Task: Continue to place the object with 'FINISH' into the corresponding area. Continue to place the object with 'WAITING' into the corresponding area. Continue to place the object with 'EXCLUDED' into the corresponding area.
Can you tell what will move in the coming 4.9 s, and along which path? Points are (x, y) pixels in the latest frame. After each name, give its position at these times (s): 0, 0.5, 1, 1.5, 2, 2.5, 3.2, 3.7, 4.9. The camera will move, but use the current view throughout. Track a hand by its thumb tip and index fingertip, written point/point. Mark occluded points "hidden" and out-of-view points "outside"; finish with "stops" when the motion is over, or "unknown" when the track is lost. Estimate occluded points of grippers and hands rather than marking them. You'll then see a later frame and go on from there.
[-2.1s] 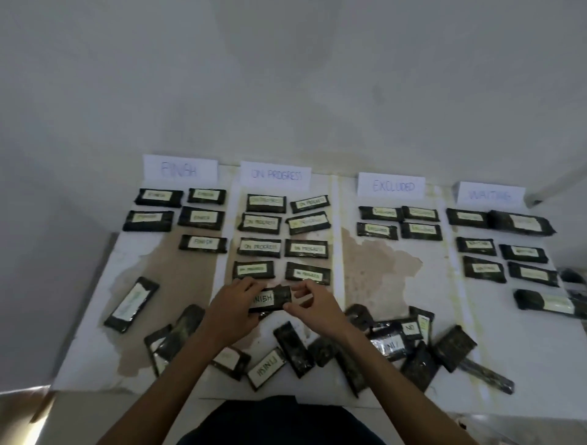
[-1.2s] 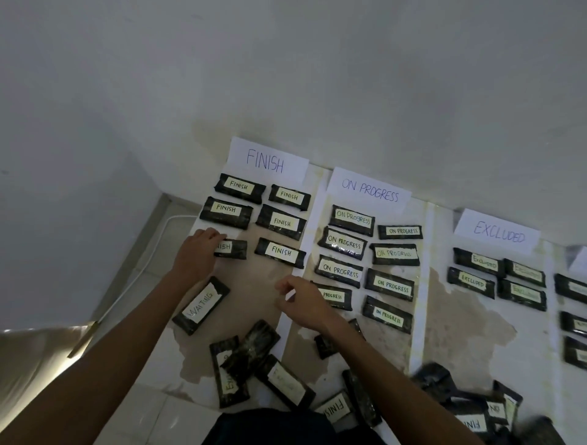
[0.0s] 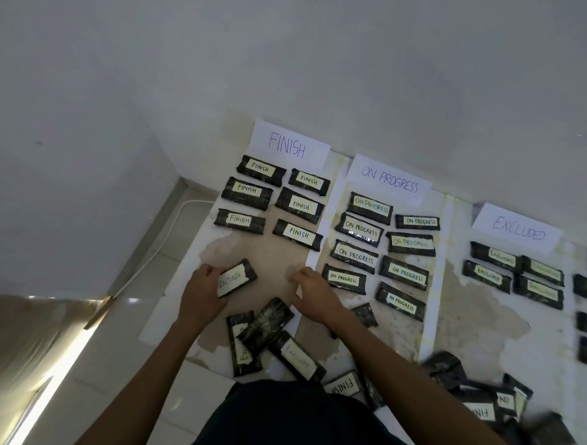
black WAITING packet with large white label: (229, 280) (290, 308) (381, 337) (504, 378) outside stops
long thin EXCLUDED packet: outside outside outside outside outside outside outside outside (557, 321)
left hand: (224, 305)/(222, 274) (285, 323)/(288, 285) (366, 349)/(371, 308) (491, 381)/(490, 337) (573, 388)/(572, 357) (571, 382)/(575, 361) outside (558, 440)/(563, 430) (529, 322)/(540, 300)
right hand: (294, 294)/(290, 279) (296, 325)/(291, 298) (385, 354)/(391, 308) (507, 397)/(515, 351) outside outside outside outside (571, 336)/(566, 318)

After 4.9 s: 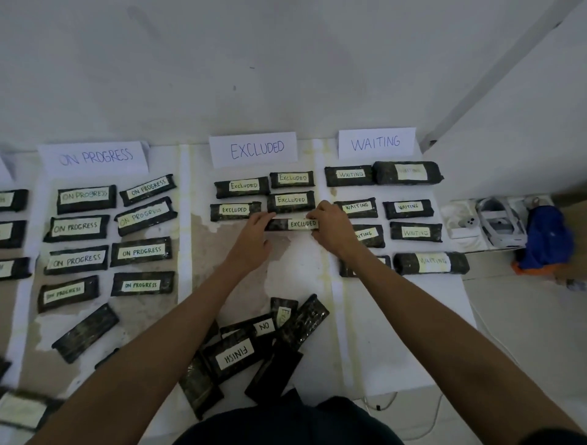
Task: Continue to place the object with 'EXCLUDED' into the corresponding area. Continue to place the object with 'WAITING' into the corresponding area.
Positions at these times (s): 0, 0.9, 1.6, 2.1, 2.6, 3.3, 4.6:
black WAITING packet with small label: (305, 321) (304, 319) (300, 296) (262, 284) (325, 296) (436, 302) (446, 298)
left hand: (266, 239)/(272, 212) (266, 270)/(271, 245) (266, 295)/(276, 283) (276, 302)/(265, 277) (326, 313)/(320, 279) (434, 316)/(433, 285) (293, 355)/(298, 333)
right hand: (316, 230)/(310, 215) (314, 316)/(295, 286) (315, 308)/(307, 301) (262, 327)/(266, 306) (367, 328)/(376, 304) (399, 336)/(423, 315) (314, 355)/(314, 330)

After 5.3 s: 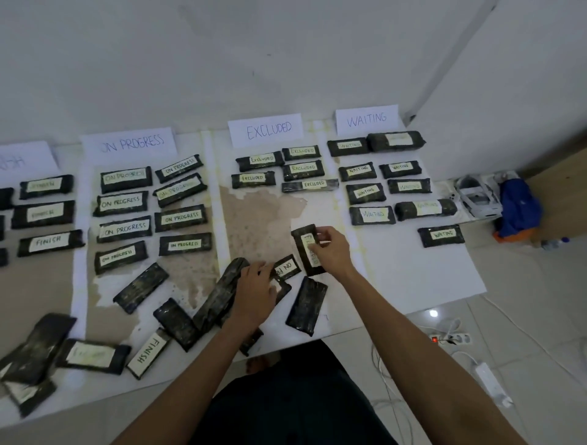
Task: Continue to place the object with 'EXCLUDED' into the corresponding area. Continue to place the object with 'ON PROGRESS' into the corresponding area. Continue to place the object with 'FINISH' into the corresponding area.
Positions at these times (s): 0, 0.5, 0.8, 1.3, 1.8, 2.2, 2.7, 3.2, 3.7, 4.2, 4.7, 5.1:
black EXCLUDED packet: (310, 250) (284, 237) (268, 214) (252, 203) stops
black ON PROGRESS packet: (283, 270) (283, 270) (283, 270) (283, 270) (277, 271) (278, 236) (212, 253) (183, 265) (194, 267) stops
black FINISH packet: (140, 287) (140, 287) (140, 287) (140, 287) (140, 287) (140, 287) (140, 287) (140, 287) (140, 287) (124, 291) (130, 299) (76, 296)
left hand: (272, 285)/(271, 263) (266, 234)/(267, 235) (250, 221)/(244, 213) (240, 220)/(239, 206) (251, 264)/(249, 249) (246, 257)/(241, 242) (219, 263)/(210, 250) (176, 283)/(182, 253) (174, 290)/(172, 256) (109, 284)/(132, 283) (119, 288)/(130, 280) (60, 282)/(66, 273)
right hand: (311, 246)/(314, 234) (285, 255)/(281, 224) (279, 223)/(270, 201) (263, 209)/(252, 192) (292, 276)/(274, 258) (288, 246)/(288, 239) (218, 279)/(225, 273) (211, 287)/(210, 268) (216, 290)/(218, 275) (195, 288)/(195, 275) (139, 297)/(133, 264) (94, 297)/(83, 277)

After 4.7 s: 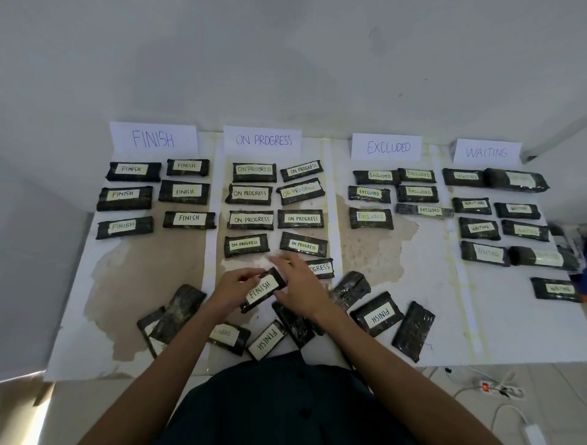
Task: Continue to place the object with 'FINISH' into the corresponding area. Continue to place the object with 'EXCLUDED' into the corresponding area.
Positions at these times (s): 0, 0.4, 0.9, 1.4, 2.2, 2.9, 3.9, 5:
black FINISH packet: (260, 289) (218, 276) (182, 237) stops
wide black FINISH packet: (178, 313) (178, 313) (178, 313) (178, 313) (171, 298) (154, 276) (173, 265) (173, 265)
black EXCLUDED packet with faint label: (227, 335) (227, 335) (227, 335) (227, 335) (227, 335) (227, 335) (218, 310) (328, 252)
left hand: (257, 277)/(264, 271) (212, 261)/(213, 253) (167, 240)/(170, 233) (159, 269)/(150, 254) (153, 302)/(151, 290) (157, 288)/(145, 259) (180, 306)/(184, 290) (280, 274)/(284, 261)
right hand: (275, 290)/(271, 258) (235, 281)/(226, 260) (196, 248)/(195, 225) (192, 269)/(176, 256) (198, 286)/(193, 288) (191, 298)/(189, 285) (222, 324)/(218, 292) (336, 269)/(328, 243)

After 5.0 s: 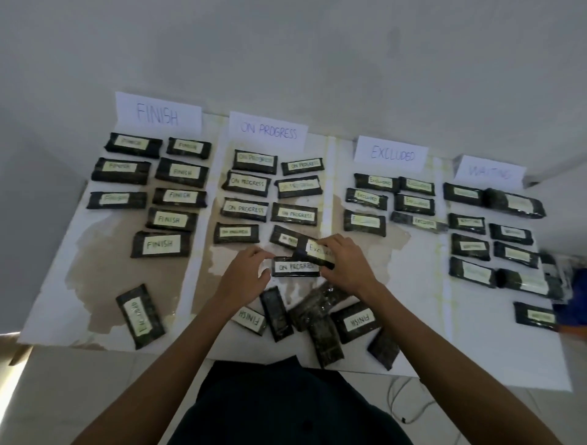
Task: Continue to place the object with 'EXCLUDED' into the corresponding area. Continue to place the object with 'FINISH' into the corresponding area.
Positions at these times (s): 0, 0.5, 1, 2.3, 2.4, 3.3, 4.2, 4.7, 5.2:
black EXCLUDED packet with faint label: (317, 251) (400, 246) (415, 243) stops
thick black EXCLUDED roll: (317, 304) (317, 304) (331, 294) (338, 276) (347, 274) (410, 264) stops
wide black FINISH packet with bold label: (356, 321) (356, 321) (356, 321) (356, 321) (356, 321) (363, 318) (341, 287) (225, 298) (100, 262)
left hand: (266, 266)/(272, 254) (341, 261)/(344, 252) (339, 293)/(334, 271) (348, 289)/(343, 282) (347, 282)/(339, 275) (369, 326)/(363, 294) (341, 298)/(316, 265) (232, 319)/(234, 276) (105, 283)/(104, 248)
right hand: (323, 269)/(319, 243) (412, 259)/(402, 240) (414, 264)/(406, 244) (346, 296)/(350, 269) (357, 294)/(360, 266) (416, 289)/(415, 264) (357, 295)/(352, 284) (240, 290)/(236, 277) (157, 278)/(157, 269)

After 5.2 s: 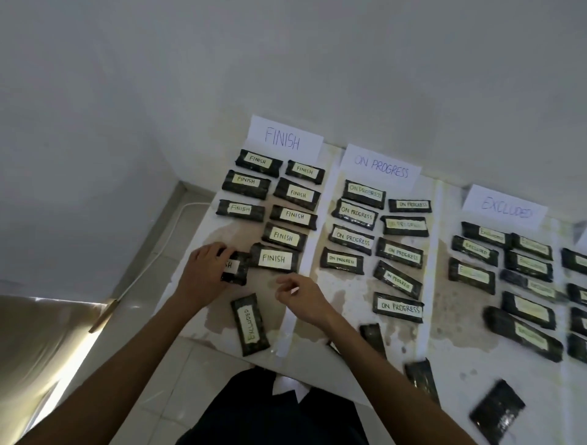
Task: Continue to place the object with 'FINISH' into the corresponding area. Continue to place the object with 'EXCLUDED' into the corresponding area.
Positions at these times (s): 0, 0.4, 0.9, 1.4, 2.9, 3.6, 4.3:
wide black FINISH packet with bold label: (223, 265) (222, 243) stops
wide black EXCLUDED packet: (249, 324) (249, 324) (252, 323) (281, 304) (461, 306) stops
glossy black ON PROGRESS packet: (372, 341) (372, 341) (372, 341) (372, 341) (372, 341) (372, 341) (393, 348)
left hand: (227, 287)/(231, 254) (223, 264)/(228, 230) (231, 269)/(235, 241) (273, 328)/(271, 292) (447, 310)/(459, 286) (377, 347)/(388, 331) (350, 362)/(359, 335)
right hand: (278, 293)/(276, 284) (256, 321)/(254, 294) (256, 330)/(242, 289) (295, 298)/(299, 289) (489, 349)/(491, 329) (428, 357)/(421, 337) (405, 370)/(399, 354)

